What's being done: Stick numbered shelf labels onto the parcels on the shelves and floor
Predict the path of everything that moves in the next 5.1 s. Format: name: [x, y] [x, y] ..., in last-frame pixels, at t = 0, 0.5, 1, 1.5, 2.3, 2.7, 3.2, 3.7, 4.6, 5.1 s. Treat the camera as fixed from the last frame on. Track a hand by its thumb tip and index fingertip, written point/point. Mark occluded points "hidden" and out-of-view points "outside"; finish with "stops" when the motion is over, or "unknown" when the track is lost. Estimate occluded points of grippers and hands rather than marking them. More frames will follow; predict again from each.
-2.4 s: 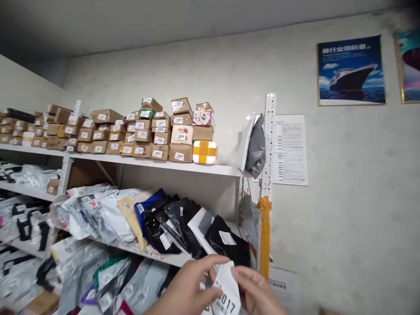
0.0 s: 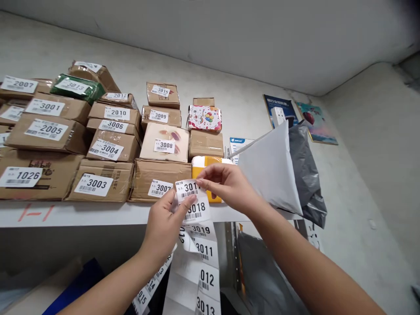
strip of numbered labels: [197, 249] [203, 255] [195, 247] [199, 240] [188, 230] [185, 228] [200, 231] [201, 230] [206, 218] [210, 221]
label numbered 3017: [188, 188] [207, 144] stops
label numbered 3018: hidden hidden [192, 189] [199, 186] [212, 119] stops
left hand: [196, 195]/[192, 196] [199, 200]/[200, 208] [188, 189]/[191, 193] [198, 181]/[191, 198] [185, 185]/[184, 184] [173, 175]/[177, 176] [197, 188]/[199, 184] [196, 180]/[196, 190] [187, 203]/[186, 218] [186, 209]/[170, 225]
right hand: [195, 187]/[199, 185] [208, 141]/[212, 136] [193, 185]/[195, 183] [201, 183]/[205, 181] [212, 119]/[213, 105] [183, 184]/[185, 178] [198, 190]/[205, 186] [205, 168]/[209, 166] [211, 98]/[209, 97] [207, 100]/[206, 101]

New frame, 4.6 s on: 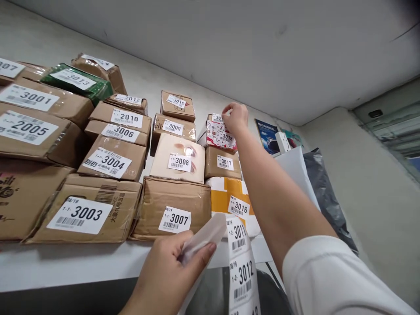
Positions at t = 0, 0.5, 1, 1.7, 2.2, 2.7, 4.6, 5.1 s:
strip of numbered labels: [240, 267] [247, 273] [244, 277] [240, 307] outside outside hidden hidden
small brown cardboard box: [216, 118] [216, 118] [214, 118] [258, 108] [246, 107] [220, 117] hidden hidden
left hand: [213, 242]/[205, 261] [211, 251]/[185, 275] [210, 253]/[181, 276] unknown
right hand: [226, 115]/[223, 113] [220, 116]/[218, 117] [206, 119]/[217, 121] [243, 146]/[272, 142] [237, 126]/[256, 117] [213, 113]/[230, 113] unknown

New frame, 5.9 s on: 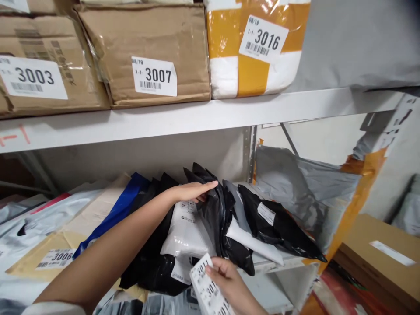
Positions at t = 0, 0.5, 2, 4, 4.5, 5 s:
strip of numbered labels: [209, 287] [185, 276] [135, 307] [176, 276] [180, 280] [165, 275]
dark gray plastic mailer: [210, 214] [205, 216] [182, 226] hidden hidden [189, 219]
black plastic mailer: [221, 214] [215, 213] [201, 211] stops
left hand: [218, 181]/[215, 195] [207, 181]/[208, 201] [143, 263]/[149, 263] unknown
right hand: [203, 265]/[205, 277] [187, 254]/[191, 269] [144, 266]/[145, 282] [180, 241]/[182, 239] [178, 260]/[176, 260] unknown

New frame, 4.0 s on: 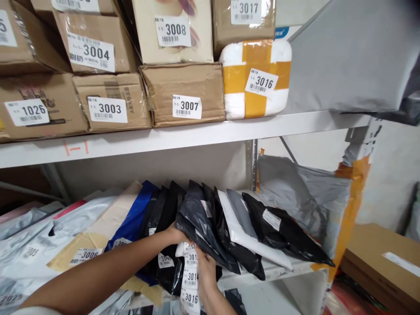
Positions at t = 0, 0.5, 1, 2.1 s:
strip of numbered labels: [190, 280] [195, 283] [182, 276] [179, 273]
right hand: [193, 245]/[193, 244] [192, 263]/[189, 264] unknown

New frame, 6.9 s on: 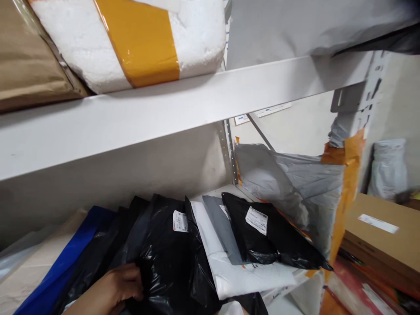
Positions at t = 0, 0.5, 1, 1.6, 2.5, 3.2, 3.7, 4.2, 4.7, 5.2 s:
black plastic mailer: [165, 258] [166, 256] [168, 260] [138, 303] stops
left hand: [141, 300]/[139, 305] [143, 297]/[138, 306] outside/[173, 304] outside [153, 279]/[152, 285] [154, 263]/[158, 261] [181, 293]/[195, 302] [195, 283]/[186, 289] [188, 280]/[188, 277] [214, 272]/[227, 267]

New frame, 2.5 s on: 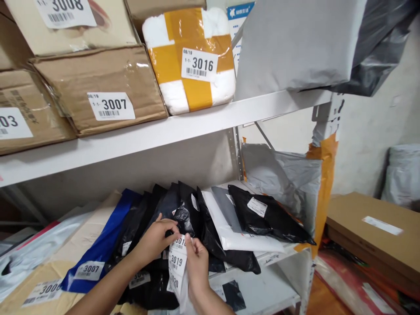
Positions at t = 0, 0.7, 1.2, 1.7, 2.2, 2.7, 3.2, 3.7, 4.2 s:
strip of numbered labels: [178, 270] [177, 289] [226, 292] [207, 282] [207, 282] [240, 279] [242, 278] [239, 290] [259, 273]
white plastic mailer: [230, 234] [230, 234] [230, 234] [230, 234] [230, 234] [230, 234] [230, 234] [224, 222] [226, 229]
left hand: [179, 234]/[179, 237] [178, 227]/[180, 226] [199, 244]/[209, 251] [208, 240]/[201, 244] [202, 241]/[202, 241] [222, 234]/[232, 232] [231, 233]/[227, 234] [229, 230]/[224, 223] [229, 230]/[235, 238]
right hand: [186, 235]/[185, 248] [178, 262]/[178, 275] [226, 269]/[222, 273] [208, 243]/[212, 261] [208, 267]/[208, 271] [235, 245]/[229, 243] [235, 236]/[240, 251] [241, 264]/[248, 281] [254, 241]/[248, 246]

